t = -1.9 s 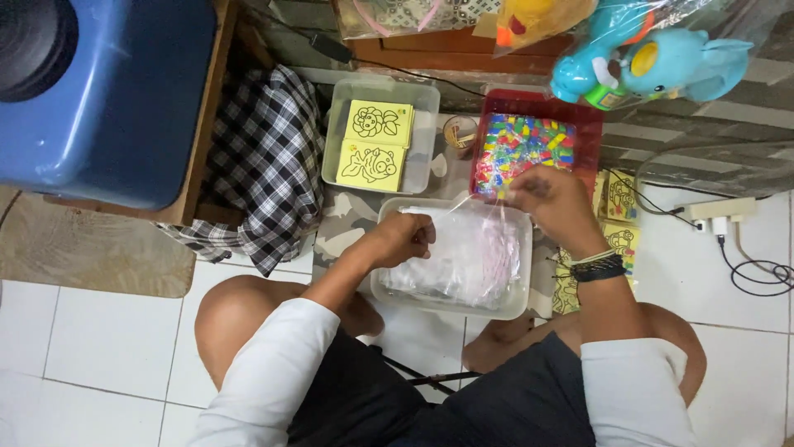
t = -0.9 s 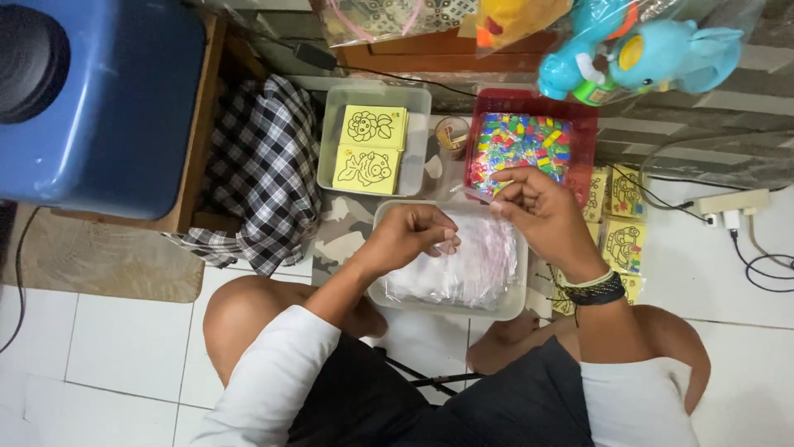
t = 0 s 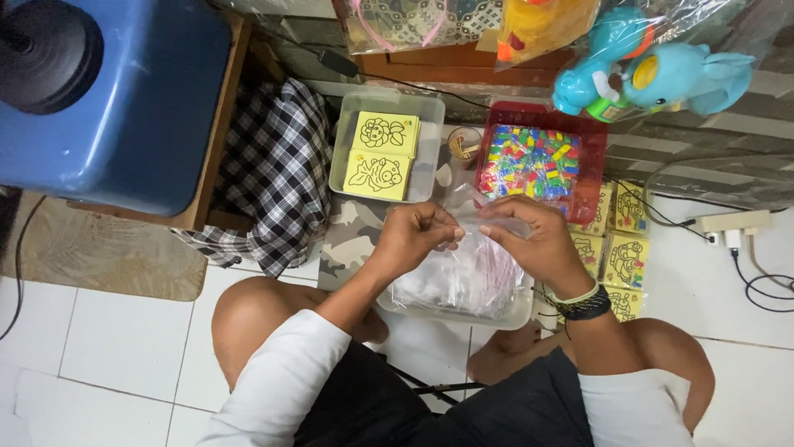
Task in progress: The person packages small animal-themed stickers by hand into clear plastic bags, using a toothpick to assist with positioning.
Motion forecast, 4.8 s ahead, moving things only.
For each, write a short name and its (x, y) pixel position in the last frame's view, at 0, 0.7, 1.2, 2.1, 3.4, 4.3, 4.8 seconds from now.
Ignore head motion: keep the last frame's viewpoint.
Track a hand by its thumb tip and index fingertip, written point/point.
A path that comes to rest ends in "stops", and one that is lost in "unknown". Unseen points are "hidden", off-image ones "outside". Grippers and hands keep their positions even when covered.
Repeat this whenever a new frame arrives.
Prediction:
clear plastic zip bag: (475, 214) (472, 205) (476, 209) (338, 85) (378, 106) (505, 206) (480, 212)
yellow flower sticker card: (386, 133) (386, 133) (386, 133) hidden (493, 205) (550, 161) (486, 199)
left hand: (458, 235)/(456, 228) (456, 231)/(453, 225) (459, 235)/(456, 228) (344, 129)/(342, 114) (401, 152)/(399, 144) (482, 223)/(486, 211) (465, 226)/(461, 218)
right hand: (482, 230)/(486, 220) (508, 206)/(513, 185) (472, 242)/(472, 229) (415, 140)/(417, 124) (519, 191)/(530, 157) (604, 155)/(622, 156) (524, 187)/(535, 174)

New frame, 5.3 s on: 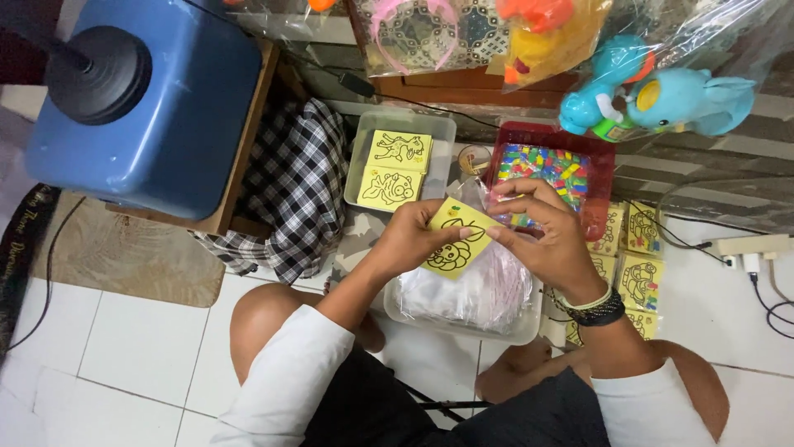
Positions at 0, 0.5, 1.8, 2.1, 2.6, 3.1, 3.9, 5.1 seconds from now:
clear plastic zip bag: (469, 220) (472, 221) (483, 183) (499, 189) (495, 186) (506, 171) (465, 134) (419, 113)
yellow flower sticker card: (457, 238) (458, 235) (468, 200) (484, 206) (481, 200) (496, 185) (456, 156) (415, 131)
strip of small colorful packets: hidden hidden (583, 158) (555, 163) (538, 173) (532, 165) (459, 167) (417, 145)
left hand: (468, 238)/(462, 230) (453, 241)/(453, 230) (455, 204)/(455, 201) (470, 210)/(475, 204) (469, 206)/(474, 198) (476, 191)/(487, 178) (443, 167)/(442, 149) (402, 136)/(408, 117)
right hand: (483, 231)/(486, 210) (512, 216)/(505, 200) (620, 161)/(629, 141) (578, 157)/(576, 141) (557, 173)/(555, 157) (536, 148)/(535, 140) (544, 103)/(533, 102) (492, 157)/(494, 156)

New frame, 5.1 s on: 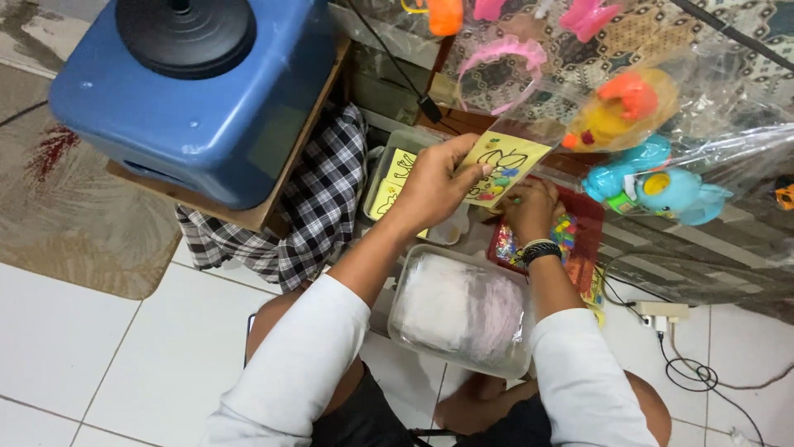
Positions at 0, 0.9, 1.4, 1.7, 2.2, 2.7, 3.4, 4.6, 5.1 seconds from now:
clear plastic zip bag: (509, 155) (541, 199) (545, 219) (547, 217) (542, 224) (546, 233) (537, 235) (555, 242) (550, 234)
yellow flower sticker card: (499, 170) (527, 210) (536, 227) (530, 225) (535, 231) (542, 241) (532, 247) (545, 255) (544, 243)
strip of small colorful packets: (498, 184) (529, 220) (538, 237) (538, 238) (539, 246) (552, 252) hidden (555, 270) (554, 258)
wooden toothpick: hidden (633, 203) (583, 214) hidden hidden hidden hidden hidden hidden
left hand: (485, 172)/(495, 156) (516, 209)/(520, 202) (524, 228)/(531, 225) (523, 230)/(535, 219) (524, 231)/(534, 223) (539, 230)/(545, 218) (545, 231)/(548, 224) (543, 252)/(577, 211) (544, 232)/(570, 210)
right hand: (503, 200)/(505, 198) (655, 198)/(699, 203) (597, 208)/(611, 203) (582, 211)/(580, 213) (588, 245)/(611, 200) (581, 243)/(587, 236) (555, 248)/(560, 240) (594, 236)/(584, 245) (582, 244)/(612, 211)

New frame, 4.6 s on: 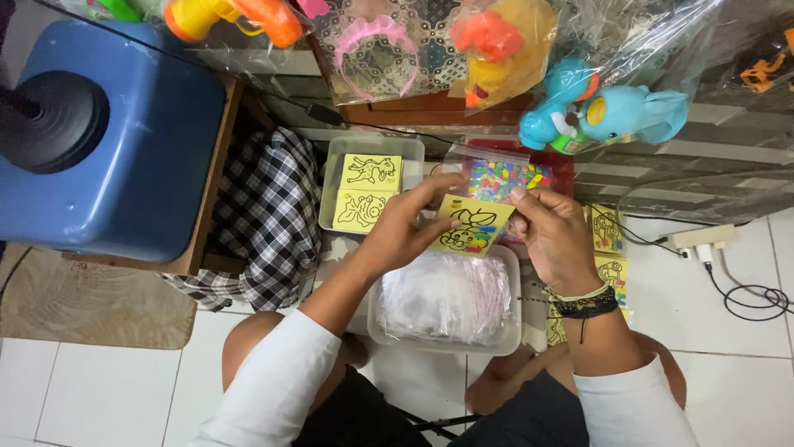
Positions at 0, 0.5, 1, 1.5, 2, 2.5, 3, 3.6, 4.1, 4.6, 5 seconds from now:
clear plastic zip bag: (478, 209) (461, 203) (462, 213) (460, 218) (463, 213) (498, 197) (669, 242) (567, 273) (560, 276) (560, 276) hidden
yellow flower sticker card: (471, 225) (458, 215) (459, 216) (460, 218) (463, 213) (500, 197) (669, 242) (567, 273) (560, 276) (560, 276) hidden
strip of small colorful packets: (481, 237) (467, 227) (471, 227) (473, 228) (474, 227) (520, 212) (678, 256) (577, 280) (573, 282) (573, 282) hidden
clear plastic zip bag: hidden hidden hidden hidden hidden hidden hidden hidden hidden (415, 291) (438, 278)
left hand: (459, 224)/(468, 175) (451, 204)/(460, 176) (451, 207)/(455, 186) (445, 201)/(443, 197) (439, 206)/(435, 204) (443, 202)/(443, 192) (407, 204)/(406, 193) (390, 208)/(394, 198) (412, 242)/(415, 231) (412, 295)/(418, 273) (430, 277)/(434, 271)
right hand: (518, 191)/(511, 203) (496, 204)/(517, 162) (491, 205)/(492, 190) (489, 203)/(492, 203) (497, 206)/(502, 192) (529, 191)/(536, 183) (694, 247)/(701, 241) (580, 268)/(582, 263) (578, 267)/(582, 270) (659, 218)/(654, 217) (548, 201)/(543, 184)

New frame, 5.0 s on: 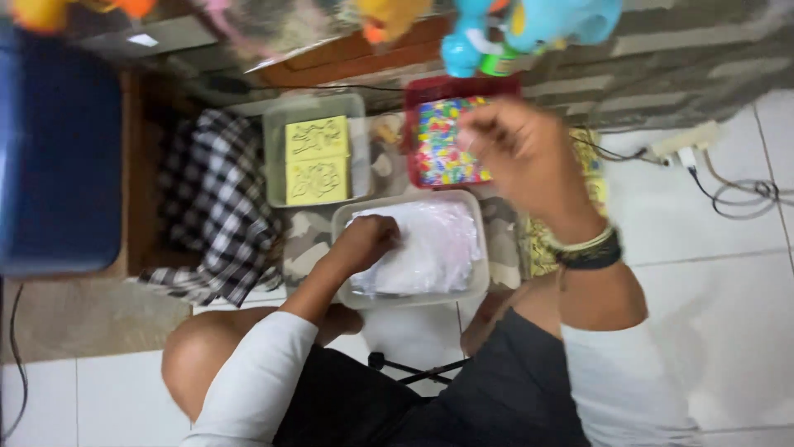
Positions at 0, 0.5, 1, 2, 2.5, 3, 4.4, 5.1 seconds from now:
clear plastic zip bag: (399, 243) (367, 194) (362, 193) (240, 119) (207, 132) (186, 129) (176, 110) (321, 183)
yellow deer sticker card: (316, 138) (316, 138) (316, 138) (316, 138) hidden hidden (306, 152) (402, 115)
left hand: (391, 244)/(394, 237) (357, 223)/(355, 213) (359, 213)/(363, 208) (248, 157)/(242, 148) (213, 163)/(209, 151) (196, 157)/(195, 151) (192, 148)/(186, 138) (316, 195)/(319, 190)
right hand: (464, 139)/(458, 122) (387, 188)/(390, 179) (386, 208)/(390, 176) (362, 197)/(359, 196) (321, 148)/(320, 143) (321, 153)/(313, 137) (330, 175)/(320, 165) (441, 136)/(454, 101)

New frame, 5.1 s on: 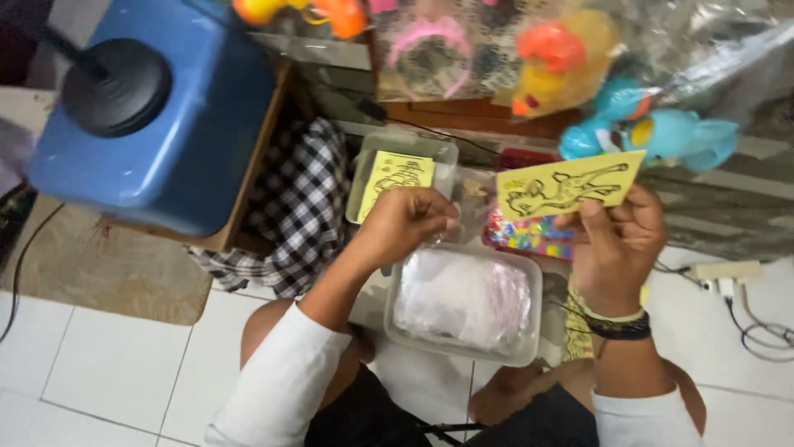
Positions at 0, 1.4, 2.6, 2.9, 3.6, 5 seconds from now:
clear plastic zip bag: (457, 217) (481, 239) (459, 201) (459, 199) (496, 213) (426, 159)
yellow deer sticker card: (568, 185) (473, 258) (444, 220) (444, 219) (490, 229) (417, 181)
strip of small colorful packets: hidden hidden (544, 221) (541, 229) (567, 185) (436, 168)
left hand: (448, 227)/(452, 222) (484, 249)/(485, 238) (434, 222)/(437, 209) (434, 221)/(438, 208) (475, 231)/(467, 230) (424, 188)/(418, 179)
right hand: (590, 210)/(612, 184) (486, 259)/(491, 240) (544, 244)/(544, 226) (557, 224)/(550, 221) (601, 186)/(601, 174) (488, 188)/(493, 174)

